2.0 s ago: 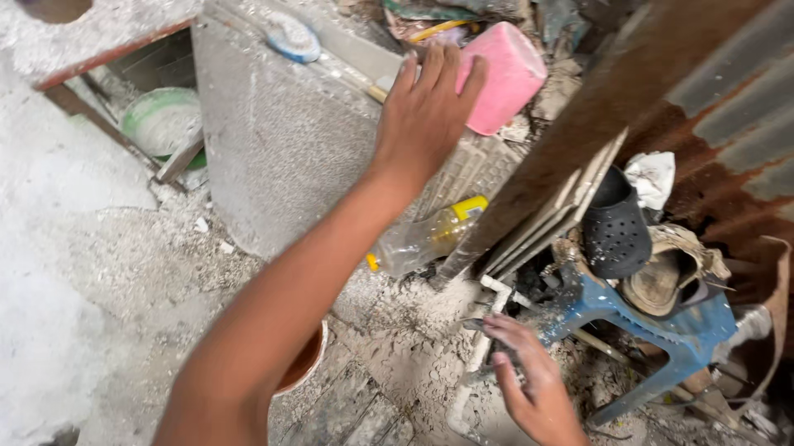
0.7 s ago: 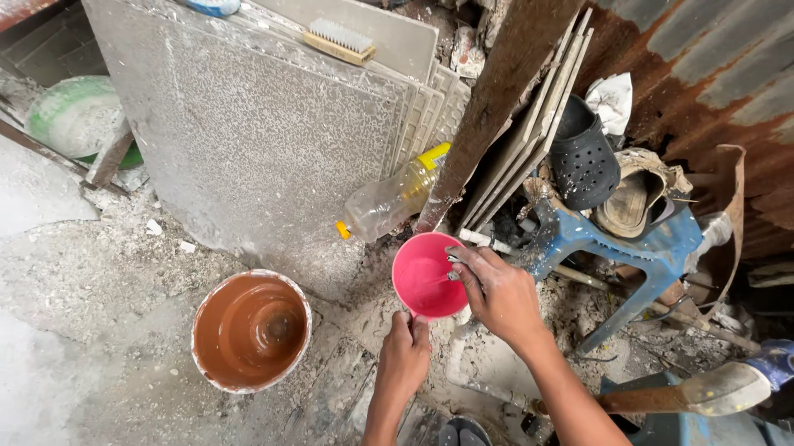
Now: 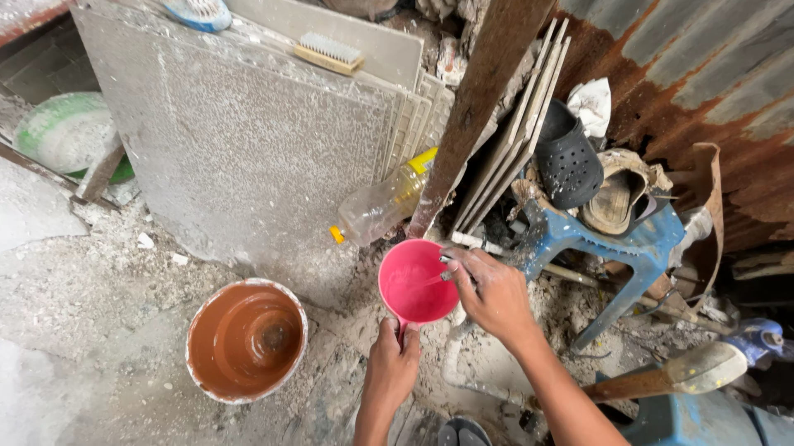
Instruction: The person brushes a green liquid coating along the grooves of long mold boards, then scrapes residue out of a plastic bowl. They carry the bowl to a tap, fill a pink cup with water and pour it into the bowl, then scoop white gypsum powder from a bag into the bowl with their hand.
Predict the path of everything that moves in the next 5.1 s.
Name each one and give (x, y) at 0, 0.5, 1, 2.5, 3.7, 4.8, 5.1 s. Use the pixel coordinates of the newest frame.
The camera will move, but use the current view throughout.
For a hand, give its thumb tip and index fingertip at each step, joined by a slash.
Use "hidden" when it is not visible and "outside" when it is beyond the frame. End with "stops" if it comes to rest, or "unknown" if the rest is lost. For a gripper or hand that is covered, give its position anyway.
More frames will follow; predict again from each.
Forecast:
right hand: (454, 263)/(448, 251) (471, 271)/(449, 253) (469, 270)/(448, 254) (472, 274)/(450, 255) stops

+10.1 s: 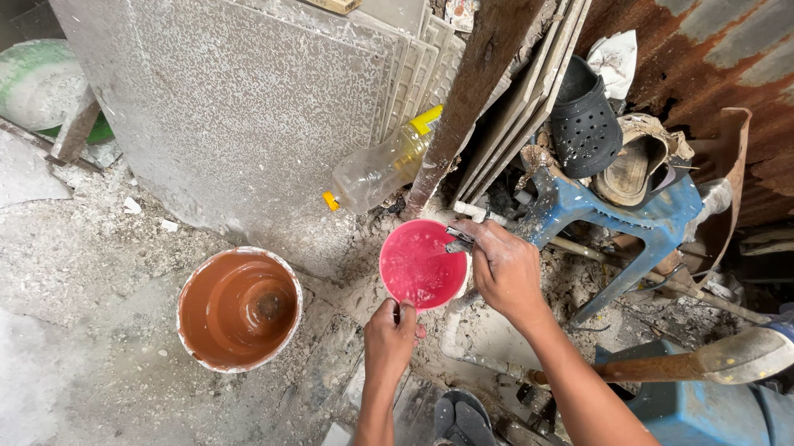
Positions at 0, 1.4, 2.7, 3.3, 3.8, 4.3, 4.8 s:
metal tap handle: (460, 234) (462, 234) (460, 235) (461, 235) (462, 236) (463, 238) (466, 249)

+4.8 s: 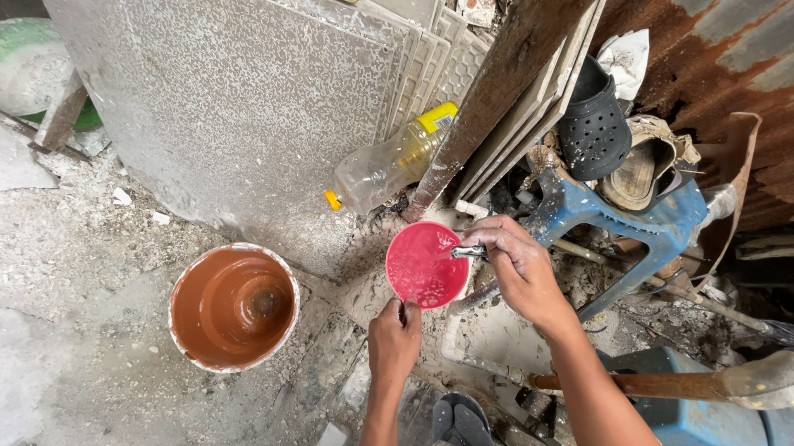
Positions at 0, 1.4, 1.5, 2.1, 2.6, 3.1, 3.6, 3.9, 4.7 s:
pink plastic cup with handle: (428, 265) (222, 343) (206, 359) (145, 389) (160, 343) (282, 266) (442, 264) (436, 257) (430, 254)
metal tap handle: (471, 251) (466, 239) (466, 239) (466, 239) (466, 239) (466, 239) (472, 237) (468, 237) (465, 232)
left hand: (411, 303)/(415, 317) (246, 380)/(248, 397) (231, 392)/(231, 409) (192, 404)/(182, 420) (218, 372)/(198, 373) (300, 321)/(292, 323) (434, 314)/(422, 318) (432, 307)/(420, 311) (426, 302)/(416, 302)
right hand: (495, 248)/(469, 242) (285, 318)/(287, 311) (272, 319)/(273, 319) (269, 330)/(283, 310) (365, 295)/(353, 254) (489, 270)/(479, 239) (448, 228)/(450, 210) (451, 231)/(451, 219) (477, 228)/(466, 218)

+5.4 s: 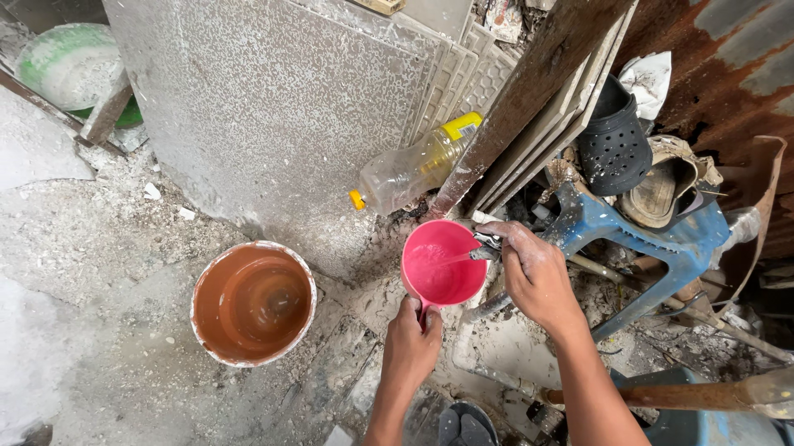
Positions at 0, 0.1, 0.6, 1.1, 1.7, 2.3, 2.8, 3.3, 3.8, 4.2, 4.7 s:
pink plastic cup with handle: (443, 263) (444, 263) (433, 264) stops
left hand: (434, 310)/(428, 312) (433, 310)/(426, 314) (420, 309)/(415, 318) stops
right hand: (510, 246)/(485, 227) (511, 247)/(486, 227) (513, 249)/(484, 227) (512, 249)/(484, 227) (513, 249)/(484, 227) (514, 249)/(485, 229) (515, 250)/(484, 232) (515, 250)/(484, 238) (526, 273)/(509, 282) (523, 270)/(505, 276) (492, 261)/(490, 245)

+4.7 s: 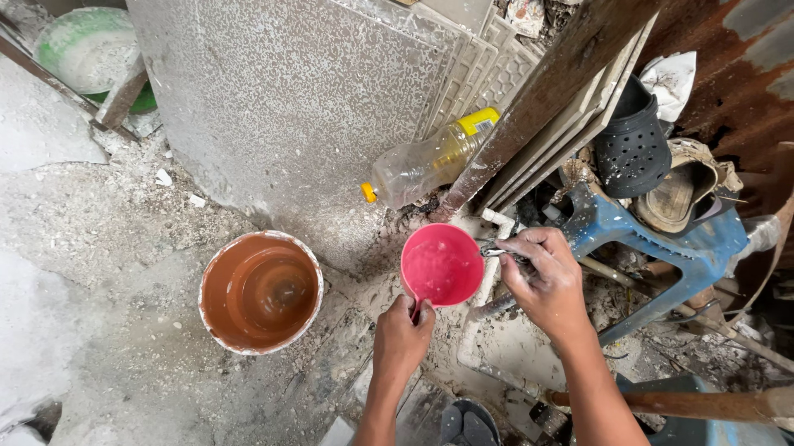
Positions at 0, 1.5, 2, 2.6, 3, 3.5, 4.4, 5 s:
pink plastic cup with handle: (442, 264) (358, 269) (153, 319) (202, 261) outside outside hidden hidden
brown plastic bowl: (261, 292) (261, 292) (261, 292) (261, 292) (261, 292) (261, 292) (167, 304) outside
left hand: (428, 306)/(421, 316) (351, 318)/(344, 324) (197, 349)/(185, 357) (247, 305)/(224, 286) outside (307, 101)/(299, 38) (29, 350)/(33, 375) unknown
right hand: (504, 260)/(504, 243) (441, 351)/(439, 345) (305, 326)/(309, 319) (402, 279)/(390, 275) (441, 335)/(424, 322) (350, 312)/(336, 312) (147, 226)/(185, 236) outside

